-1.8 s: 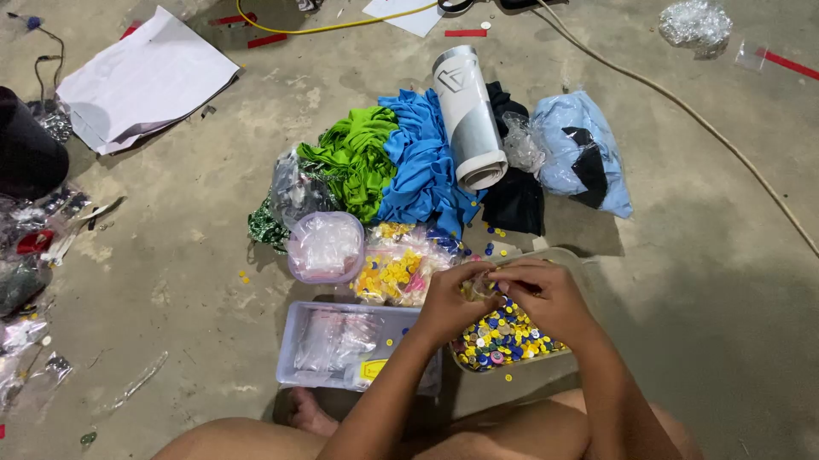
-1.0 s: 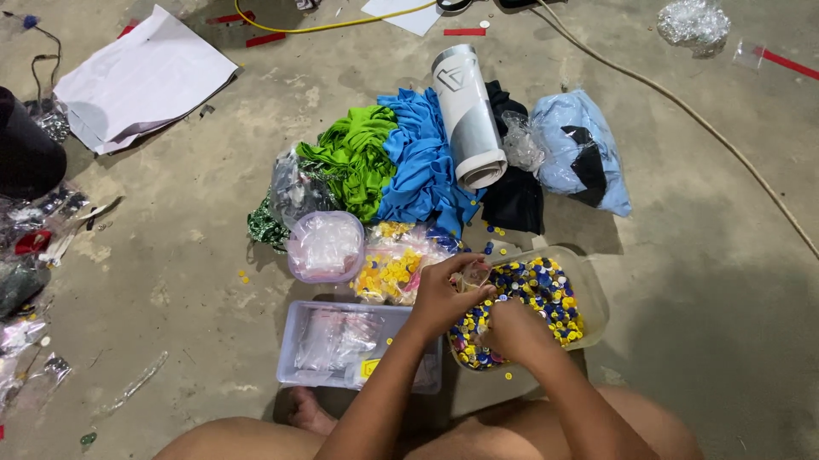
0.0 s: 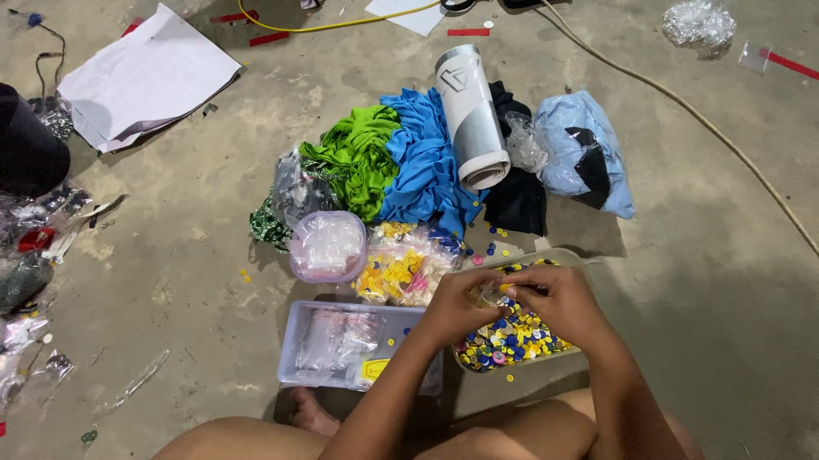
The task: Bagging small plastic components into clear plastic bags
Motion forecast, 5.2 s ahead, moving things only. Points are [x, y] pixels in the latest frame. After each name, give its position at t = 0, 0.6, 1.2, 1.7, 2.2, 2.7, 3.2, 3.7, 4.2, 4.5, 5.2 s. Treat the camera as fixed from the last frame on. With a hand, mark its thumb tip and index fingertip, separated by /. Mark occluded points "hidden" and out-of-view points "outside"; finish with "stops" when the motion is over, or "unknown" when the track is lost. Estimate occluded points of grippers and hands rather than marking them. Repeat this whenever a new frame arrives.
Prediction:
small clear bag of yellow buttons: [486, 294] [480, 284] [464, 267] [462, 268] [463, 271] [459, 264] [459, 264] [457, 265] [461, 266] stops
left hand: [505, 311]/[505, 280] [500, 301]/[497, 268] [481, 276]/[472, 246] [483, 279]/[473, 248] [486, 284]/[478, 251] [476, 274]/[468, 245] [478, 273]/[470, 244] [477, 274]/[468, 247] [477, 273]/[470, 246] stops
right hand: [507, 290]/[500, 278] [528, 279]/[517, 267] [485, 303]/[483, 293] [499, 285]/[492, 281] [498, 273]/[498, 266] [489, 301]/[487, 301] [472, 299]/[473, 297] [536, 281]/[542, 274] [493, 263]/[508, 266] [493, 285]/[502, 286] [493, 302]/[494, 300]

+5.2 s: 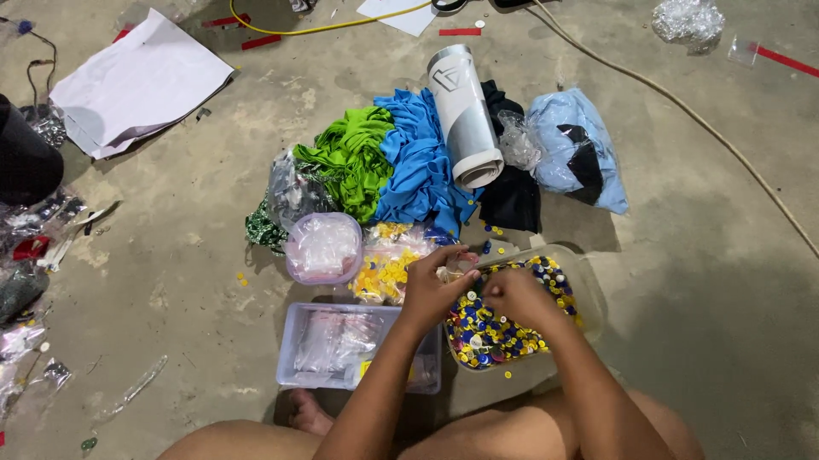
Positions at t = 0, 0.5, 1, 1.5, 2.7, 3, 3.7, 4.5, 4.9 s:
small clear bag of yellow buttons: [457, 268] [456, 268] [454, 268] [457, 268] [480, 298] [486, 305] [477, 310] [430, 291] [440, 296]
left hand: [477, 272]/[469, 246] [476, 273]/[468, 247] [475, 273]/[467, 247] [476, 275]/[469, 248] [497, 311]/[493, 282] [506, 314]/[496, 286] [498, 309]/[489, 286] [450, 291]/[433, 270] [465, 299]/[447, 275]
right hand: [488, 300]/[489, 298] [469, 311]/[479, 317] [496, 308]/[494, 300] [491, 314]/[494, 317] [515, 287]/[511, 276] [505, 292]/[506, 281] [498, 294]/[494, 283] [518, 316]/[519, 311] [517, 313]/[514, 307]

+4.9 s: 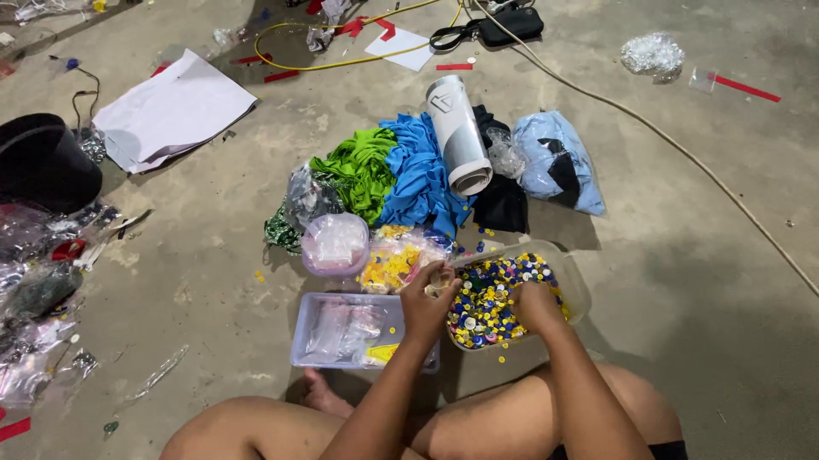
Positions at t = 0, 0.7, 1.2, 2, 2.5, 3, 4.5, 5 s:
small clear bag of yellow buttons: [439, 281] [470, 284] [471, 286] [480, 296] [475, 288] [467, 283] [406, 266] [400, 265]
left hand: [461, 283]/[444, 262] [490, 291]/[476, 265] [481, 292]/[475, 263] [479, 284]/[478, 281] [466, 283]/[466, 284] [452, 264]/[452, 264] [396, 254]/[385, 247] [384, 252]/[384, 249]
right hand: [511, 309]/[508, 304] [499, 270]/[503, 259] [471, 292]/[473, 280] [484, 277]/[489, 266] [489, 271]/[496, 271] [465, 289]/[465, 273] [473, 284]/[470, 274] [397, 337]/[391, 331]

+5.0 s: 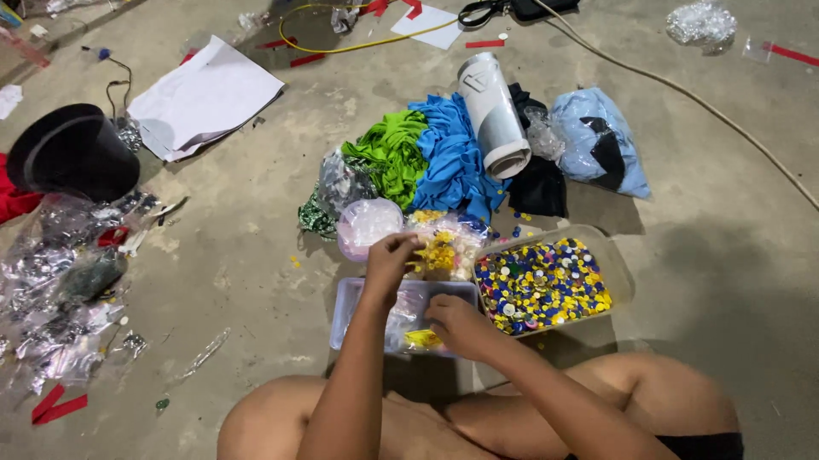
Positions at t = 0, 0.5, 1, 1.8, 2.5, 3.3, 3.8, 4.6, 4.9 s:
small clear zip bag: hidden [408, 315] [431, 301] [492, 266] [507, 262] [498, 263] [484, 276] [471, 271] [498, 276]
left hand: [420, 240]/[418, 237] [423, 241]/[422, 238] [437, 250]/[435, 246] [482, 252]/[482, 256] [506, 253]/[500, 243] [496, 251]/[480, 236] [476, 259]/[472, 265] [472, 267]/[456, 265] [498, 266]/[483, 260]
right hand: [432, 325]/[426, 319] [409, 311]/[411, 307] [433, 299]/[431, 285] [507, 269]/[510, 252] [514, 266]/[517, 249] [512, 269]/[509, 261] [537, 263]/[533, 254] [540, 272]/[532, 266] [522, 271]/[516, 261]

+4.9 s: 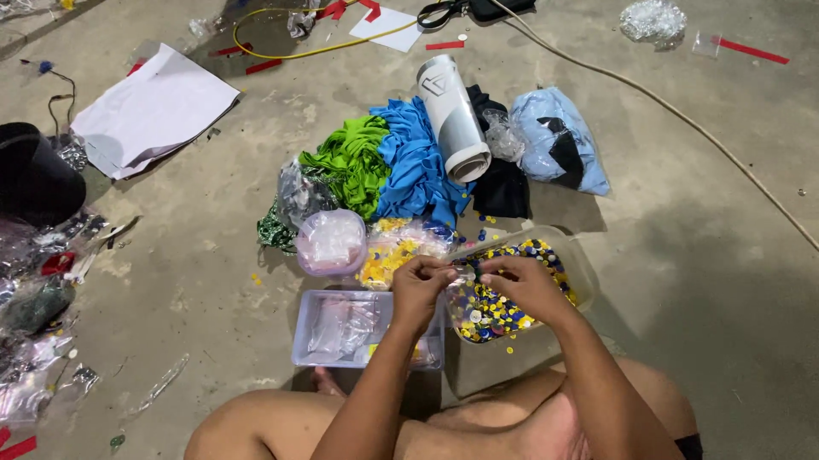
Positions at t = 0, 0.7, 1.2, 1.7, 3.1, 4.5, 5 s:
small clear zip bag: [462, 281] [468, 284] [468, 283] [471, 276] [447, 259] [450, 255] [443, 254]
left hand: [461, 271]/[447, 266] [479, 280]/[460, 269] [484, 299]/[483, 258] [494, 296]/[485, 268] [461, 253]/[456, 248] stops
right hand: [484, 275]/[479, 264] [483, 272]/[479, 261] [475, 275]/[469, 277] [486, 276]/[475, 286] [482, 277]/[482, 272] [474, 313]/[471, 264] [495, 287]/[494, 266]

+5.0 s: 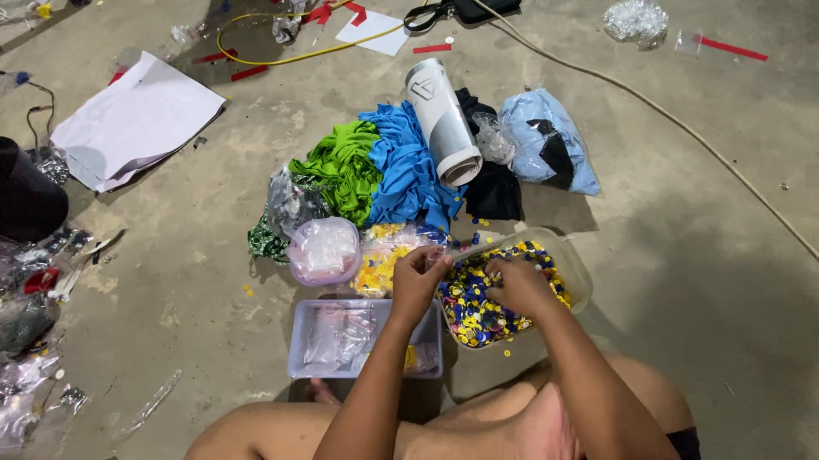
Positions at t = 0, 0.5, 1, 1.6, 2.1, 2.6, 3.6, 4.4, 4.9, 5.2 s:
small clear zip bag: [436, 261] [436, 261] [434, 259] [436, 260] [438, 263] [450, 271] [431, 252] [429, 253] [451, 271] [452, 272]
left hand: [453, 259]/[446, 250] [450, 259]/[442, 252] [449, 257]/[442, 249] [453, 259]/[443, 249] [461, 267]/[445, 251] [473, 284]/[462, 261] [447, 255]/[429, 238] [446, 255]/[429, 238] [473, 286]/[462, 259] [473, 284]/[464, 260]
right hand: [489, 291]/[487, 270] [473, 304]/[457, 291] [485, 288]/[478, 279] [465, 311]/[460, 305] [478, 296]/[473, 291] [484, 251]/[485, 247] [464, 291]/[463, 284] [465, 285]/[462, 283] [483, 261]/[477, 250] [471, 261]/[456, 257]

